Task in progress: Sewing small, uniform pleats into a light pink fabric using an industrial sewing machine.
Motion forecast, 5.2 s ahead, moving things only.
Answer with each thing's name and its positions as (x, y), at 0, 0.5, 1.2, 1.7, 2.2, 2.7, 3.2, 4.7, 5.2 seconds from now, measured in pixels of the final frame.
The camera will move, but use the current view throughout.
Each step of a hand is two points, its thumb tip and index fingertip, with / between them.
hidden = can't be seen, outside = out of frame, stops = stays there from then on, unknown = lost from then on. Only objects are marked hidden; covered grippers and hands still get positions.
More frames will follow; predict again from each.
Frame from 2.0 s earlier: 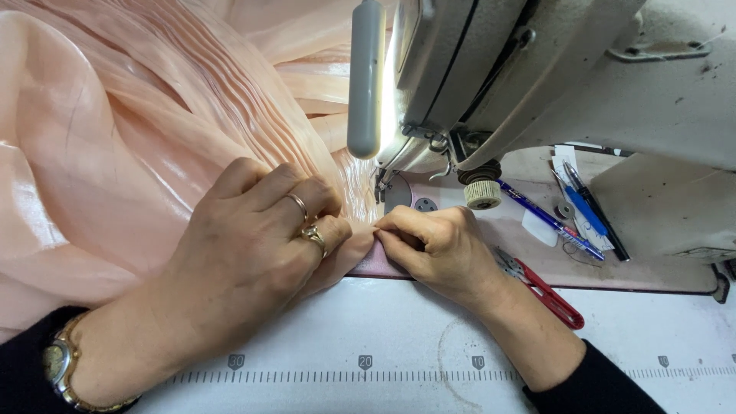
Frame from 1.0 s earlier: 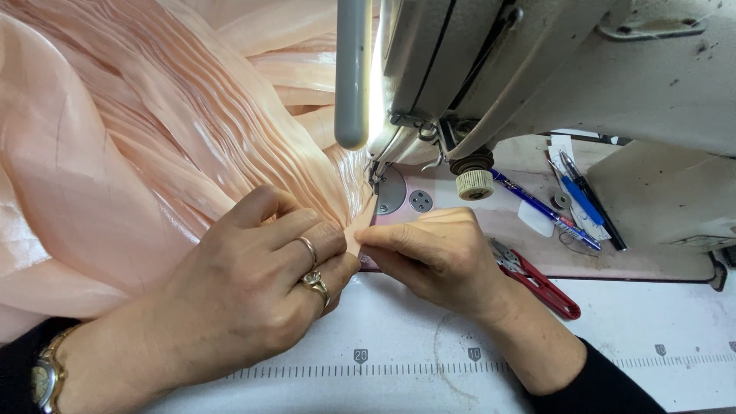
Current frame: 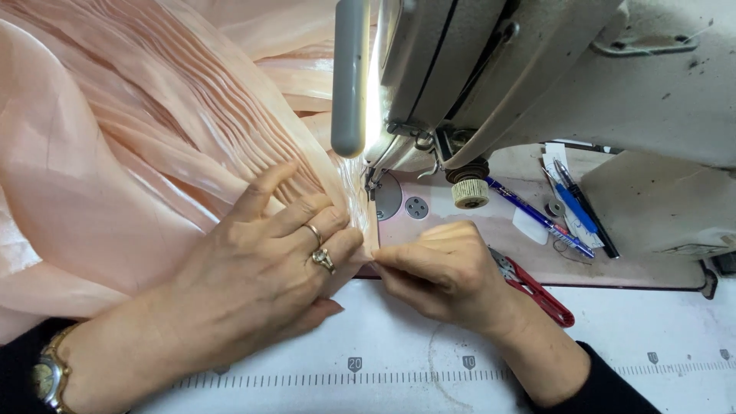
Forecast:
light pink pleated fabric: (190, 138) (201, 137) (207, 147) (209, 140) (204, 128) (213, 146) (212, 146) (206, 135) (208, 132)
left hand: (341, 299)/(342, 244) (342, 257)/(321, 262) (293, 360)/(376, 272) (326, 229)/(293, 238) (310, 224)/(270, 224) (357, 260)/(355, 254) (355, 265)/(328, 262) (364, 260)/(367, 235) (366, 253)/(369, 223)
right hand: (374, 265)/(373, 258) (369, 272)/(372, 277) (369, 271)/(381, 279) (373, 269)/(399, 283) (371, 266)/(392, 282) (367, 271)/(399, 283) (363, 266)/(393, 282) (375, 257)/(391, 272) (370, 250)/(392, 264)

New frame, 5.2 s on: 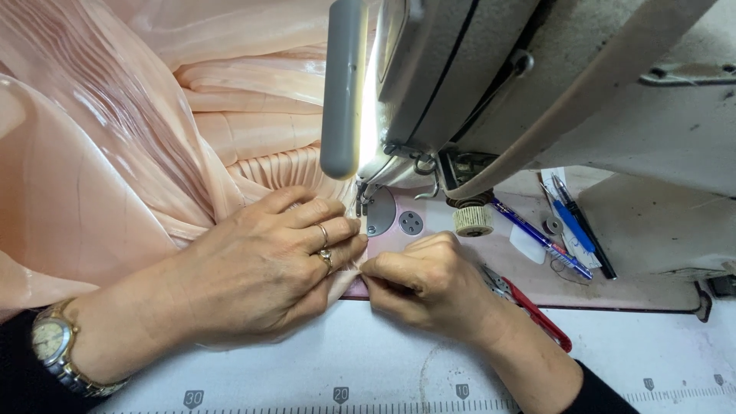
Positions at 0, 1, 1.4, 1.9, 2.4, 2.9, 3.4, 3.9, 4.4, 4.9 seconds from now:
light pink pleated fabric: (182, 140) (179, 135) (171, 129) (127, 127) (96, 125) (120, 145) (126, 152) stops
left hand: (356, 279)/(360, 243) (346, 268)/(352, 247) (348, 256)/(353, 237) (303, 245)/(285, 240) (255, 259)/(221, 250) (287, 294)/(308, 276) (311, 287)/(321, 263) (308, 254)/(266, 275) (334, 271)/(278, 271) (344, 263)/(266, 285)
right hand: (361, 272)/(383, 288) (364, 260)/(397, 279) (366, 249)/(375, 265) (365, 252)/(367, 258) (367, 254)/(369, 262) (362, 255)/(365, 259) (369, 252)/(353, 241) (361, 261)/(357, 255) (359, 262)/(359, 262) (360, 262)/(358, 261)

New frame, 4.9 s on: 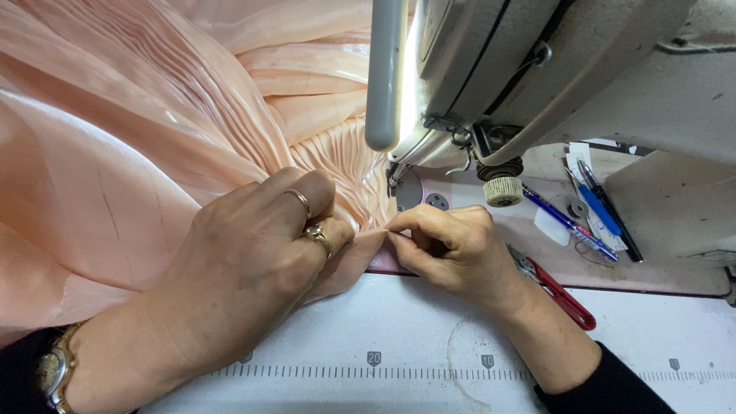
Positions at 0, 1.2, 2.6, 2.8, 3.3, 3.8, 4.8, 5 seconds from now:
light pink pleated fabric: (195, 131) (226, 132) (249, 132) (249, 134) (247, 142) (248, 144) (242, 137) (238, 135)
left hand: (381, 230)/(313, 247) (364, 296)/(382, 262) (374, 231)/(326, 243) (372, 235)/(319, 254) (389, 260)/(377, 246) (391, 252)/(354, 257) (389, 299)/(392, 251) (370, 305)/(385, 254)
right hand: (391, 236)/(389, 235) (400, 287)/(399, 285) (385, 290)/(414, 298) (384, 287)/(419, 299) (382, 290)/(422, 301) (383, 289)/(426, 301) stops

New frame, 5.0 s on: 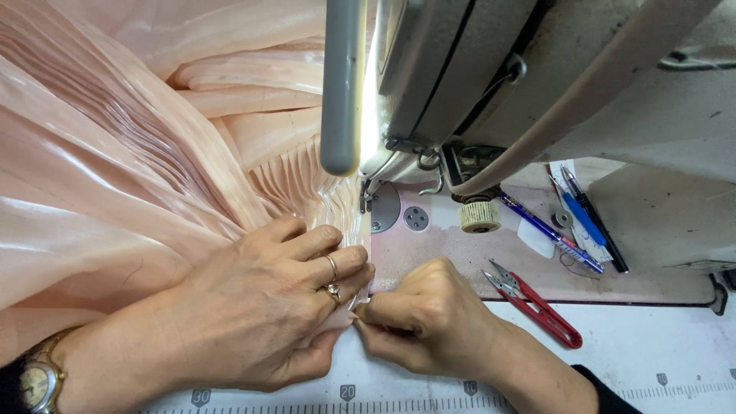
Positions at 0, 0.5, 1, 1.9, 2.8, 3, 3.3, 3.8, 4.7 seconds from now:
light pink pleated fabric: (184, 154) (180, 166) (182, 170) (184, 167) (179, 157) (178, 153) (176, 151) stops
left hand: (340, 339)/(356, 282) (350, 287)/(336, 295) (357, 293)/(340, 299) (353, 277)/(331, 293) (349, 298)/(355, 276) (351, 298)/(354, 274) (356, 291)/(358, 273) (356, 273)/(362, 255) (346, 273)/(331, 274)
right hand: (356, 314)/(401, 330) (353, 320)/(401, 336) (355, 319)/(406, 336) (352, 318)/(403, 333) (357, 316)/(398, 332) (359, 315)/(398, 330) (360, 309)/(405, 325) (361, 289)/(409, 306) (366, 275)/(394, 299)

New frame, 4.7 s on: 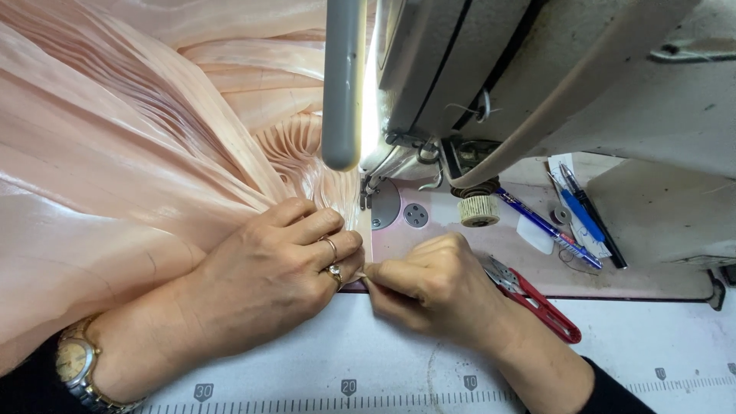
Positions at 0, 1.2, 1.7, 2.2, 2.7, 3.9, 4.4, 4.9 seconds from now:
light pink pleated fabric: (179, 143) (183, 141) (174, 136) (158, 131) (149, 127) (74, 103) (88, 122) (97, 126)
left hand: (347, 269)/(332, 270) (353, 270)/(347, 260) (357, 255)/(344, 247) (349, 243)/(338, 239) (337, 253)/(346, 226) (231, 195)/(238, 220) (313, 251)/(287, 237) (309, 238)/(288, 238)
right hand: (366, 271)/(395, 294) (364, 271)/(403, 297) (367, 260)/(405, 284) (361, 247)/(395, 271) (361, 236)/(396, 261) (366, 238)/(371, 246) stops

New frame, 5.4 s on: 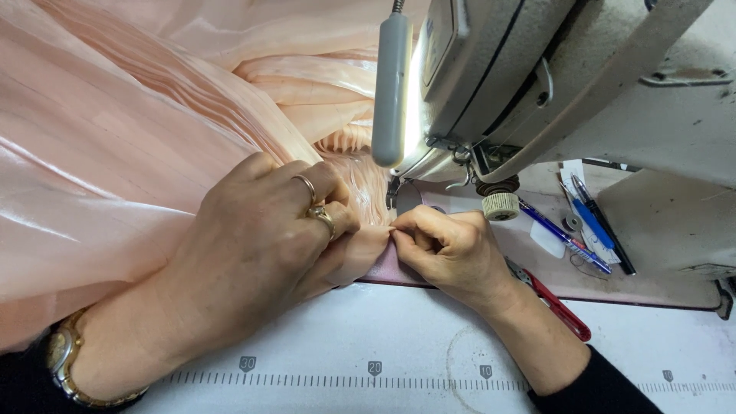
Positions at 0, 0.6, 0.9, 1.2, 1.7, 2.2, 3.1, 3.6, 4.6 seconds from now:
light pink pleated fabric: (190, 129) (224, 138) (231, 137) (234, 136) (235, 137) (235, 140) (243, 135) (251, 136) (246, 138)
left hand: (369, 229)/(341, 233) (380, 255)/(351, 279) (385, 262)/(373, 267) (380, 267)/(379, 264) (385, 264)/(377, 264) (381, 268)/(380, 264) (336, 324)/(359, 281) (383, 271)/(346, 275) (397, 271)/(371, 257)
right hand: (397, 233)/(398, 237) (381, 256)/(377, 237) (382, 258)/(381, 242) (383, 258)/(385, 244) (382, 259)/(384, 241) (395, 272)/(383, 250) (396, 288)/(396, 283) (394, 280)/(399, 284) (392, 279)/(423, 299)

